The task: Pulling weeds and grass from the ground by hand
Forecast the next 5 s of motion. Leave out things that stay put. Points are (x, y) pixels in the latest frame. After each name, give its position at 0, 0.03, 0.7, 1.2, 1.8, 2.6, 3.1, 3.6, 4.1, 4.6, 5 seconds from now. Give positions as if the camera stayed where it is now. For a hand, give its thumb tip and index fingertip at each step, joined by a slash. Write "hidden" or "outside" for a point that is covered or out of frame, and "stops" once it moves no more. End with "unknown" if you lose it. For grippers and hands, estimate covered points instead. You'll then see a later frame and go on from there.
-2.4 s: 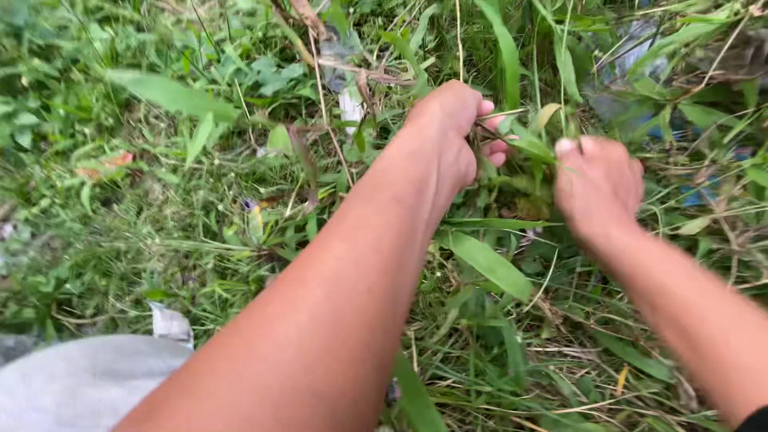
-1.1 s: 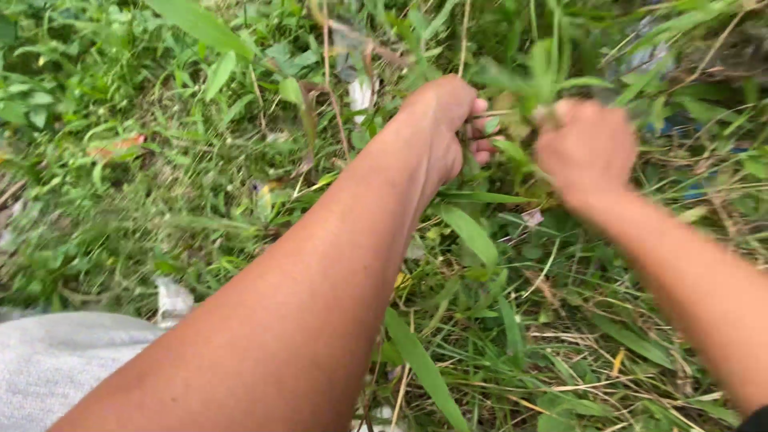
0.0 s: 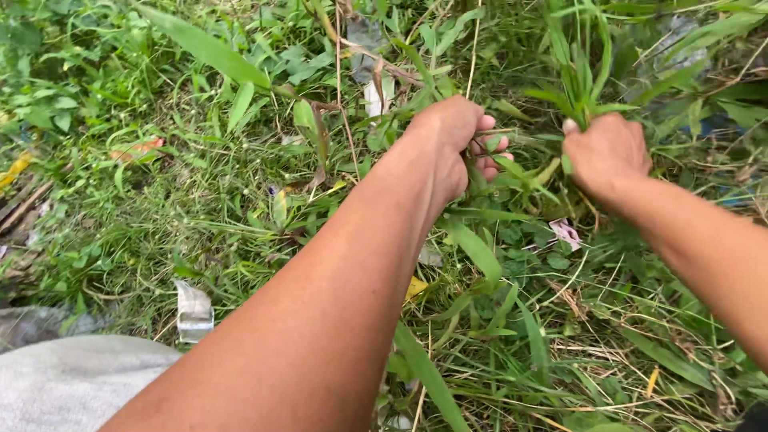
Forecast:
bunch of long leafy weeds: (458, 102) (464, 102) (458, 99) (481, 90) (446, 108) (468, 90) (453, 107) (468, 106) (450, 96) (464, 101) (464, 106)
tuft of green grass: (580, 98) (595, 100) (533, 110) (573, 78) (537, 76) (638, 62) (542, 92) (635, 73) (532, 128) (512, 63) (573, 72)
left hand: (477, 123)/(490, 124) (481, 122)/(496, 123) (473, 121)/(488, 123) (494, 112)/(514, 118) (464, 133)/(480, 129) (489, 109)/(504, 117) (470, 132)/(482, 130) (483, 122)/(499, 131) (465, 118)/(482, 122) (479, 119)/(497, 124) (481, 124)/(496, 129)
right hand: (567, 130)/(575, 158) (568, 136)/(574, 157) (523, 149)/(539, 160) (553, 98)/(581, 125) (526, 101)/(558, 118) (611, 92)/(635, 110) (536, 126)/(550, 132) (662, 82)/(707, 73) (532, 170)/(533, 174) (526, 73)/(529, 112) (552, 97)/(594, 74)

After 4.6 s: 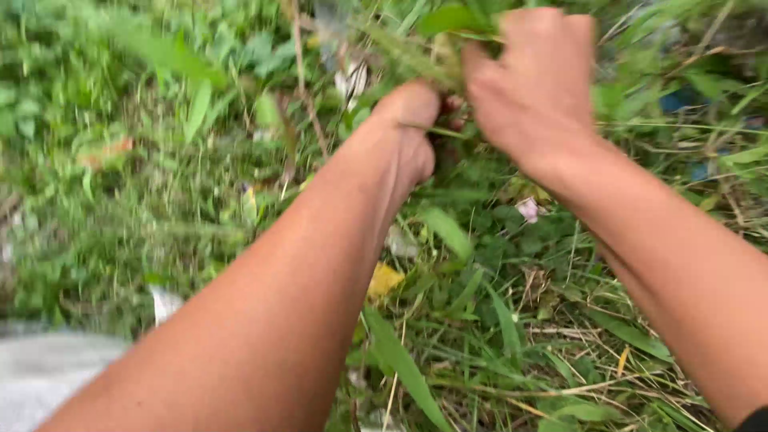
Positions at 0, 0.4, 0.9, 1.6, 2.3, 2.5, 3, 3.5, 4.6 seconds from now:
bunch of long leafy weeds: (420, 74) (419, 79) (431, 81) (470, 40) (407, 51) (406, 53) (405, 42) (410, 40) (422, 58)
tuft of green grass: (462, 30) (533, 38) (556, 44) (541, 37) hidden hidden hidden hidden hidden
left hand: (438, 91)/(455, 95) (439, 96)/(453, 100) (455, 103)/(464, 106) (497, 50)/(498, 71) (402, 66)/(410, 67) (399, 78)/(404, 77) (403, 67)/(417, 61) (417, 63)/(423, 64) (434, 67)/(450, 70)
right hand: (477, 39)/(484, 80) (513, 65)/(555, 38) (539, 75)/(557, 107) (516, 76)/(540, 116) (550, 44)/(543, 50) (533, 127)/(528, 104) (500, 104)/(473, 89) (522, 127)/(522, 147) (515, 42)/(526, 49)

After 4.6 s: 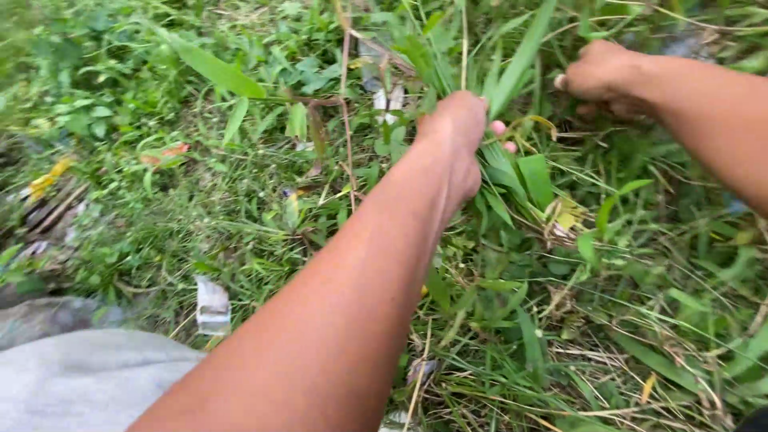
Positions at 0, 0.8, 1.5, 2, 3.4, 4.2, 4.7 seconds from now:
bunch of long leafy weeds: (468, 96) (537, 108) (531, 90) (515, 81) (517, 44) (455, 57) (479, 86)
left hand: (478, 105)/(493, 108) (532, 117)/(517, 129) (542, 101)/(526, 116) (528, 94)/(524, 101) (528, 81)/(509, 78) (462, 86)/(468, 79) (491, 104)/(483, 112)
right hand: (556, 82)/(567, 88) (635, 150)/(619, 172) (653, 195)/(681, 187) (634, 190)/(626, 166) (621, 164)/(622, 157) (614, 158)/(628, 159) (582, 56)/(608, 76)

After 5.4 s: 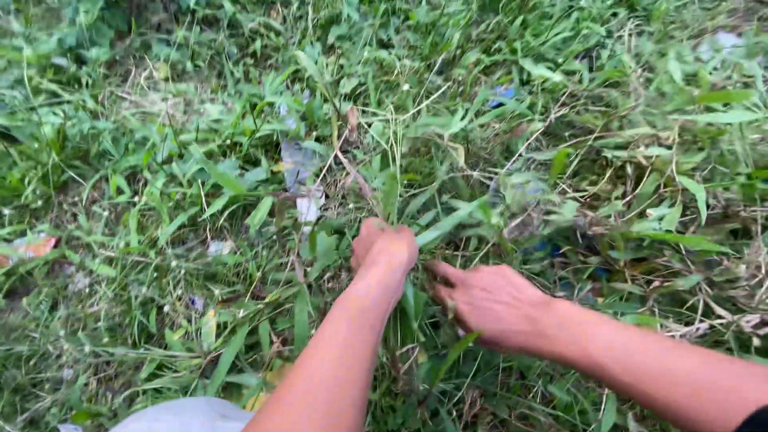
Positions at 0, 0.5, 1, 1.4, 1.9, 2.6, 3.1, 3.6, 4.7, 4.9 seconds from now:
bunch of long leafy weeds: (394, 222) (389, 216) (441, 161) (320, 155) (247, 103) (387, 173) (394, 164) (384, 165) (380, 174) (388, 171)
tangle of dry and green grass stems: hidden hidden hidden (576, 176) (548, 183) (529, 219) (501, 250) (471, 218) (510, 246) (504, 260)
left hand: (402, 232)/(393, 237) (400, 235)/(393, 233) (437, 107)/(467, 142) (346, 186)/(336, 178) (186, 84)/(160, 86) (373, 225)/(357, 214) (389, 210)/(371, 186) (376, 219)/(368, 195) (377, 224)/(364, 206) (380, 221)/(365, 203)
right hand: (463, 308)/(446, 293) (501, 341)/(509, 351) (472, 75)/(489, 94) (435, 237)/(402, 205) (550, 213)/(531, 178) (500, 268)/(487, 253) (484, 284)/(488, 298) (457, 265)/(453, 252) (505, 279)/(512, 287) (497, 298)/(505, 306)

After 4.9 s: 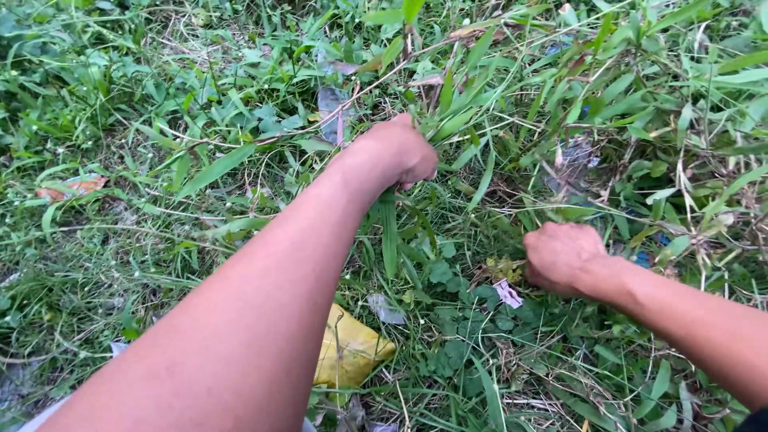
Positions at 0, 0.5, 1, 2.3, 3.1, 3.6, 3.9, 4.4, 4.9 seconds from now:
bunch of long leafy weeds: (432, 122) (449, 129) (457, 143) (453, 143) (445, 139) stops
tangle of dry and green grass stems: (552, 226) (564, 202) (568, 226) (530, 211) (499, 207) (487, 274) (479, 210) (455, 289) (514, 209)
left hand: (421, 176)/(406, 158) (428, 186)/(424, 157) (422, 191)/(430, 161) (425, 201)/(426, 177) (413, 189)/(419, 166) (411, 195)/(417, 167) (420, 195)/(423, 177) (414, 196)/(416, 182) (420, 191)/(421, 178)
right hand: (539, 267)/(548, 275) (553, 236)/(556, 234) (560, 258)/(568, 264) (513, 248)/(516, 242) (490, 249)/(488, 238) (466, 305)/(479, 306) (474, 238)/(472, 232) (468, 310)/(457, 311) (510, 240)/(520, 240)

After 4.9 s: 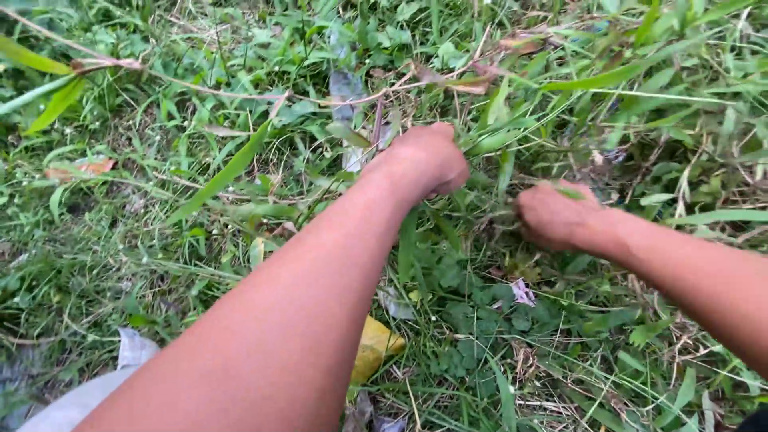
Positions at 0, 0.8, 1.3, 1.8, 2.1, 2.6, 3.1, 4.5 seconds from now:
bunch of long leafy weeds: (466, 130) (465, 129) (477, 127) (473, 132) (467, 147) (475, 139) (492, 141) (473, 143)
tangle of dry and green grass stems: (534, 204) (547, 213) (509, 198) (547, 216) (491, 250) (561, 219) (512, 200) (478, 298)
left hand: (437, 181)/(438, 168) (433, 181)/(437, 173) (434, 182)/(436, 176) (438, 188)/(443, 181) (441, 194)/(441, 186) (444, 190)/(445, 176) (456, 188)/(461, 186) (435, 191)/(441, 170)
right hand: (527, 235)/(537, 236) (542, 235)/(550, 245) (510, 228)/(497, 212) (537, 256)/(544, 254) (499, 281)/(505, 274) (562, 239)/(571, 236) (497, 243)/(513, 238) (479, 317)/(461, 316)

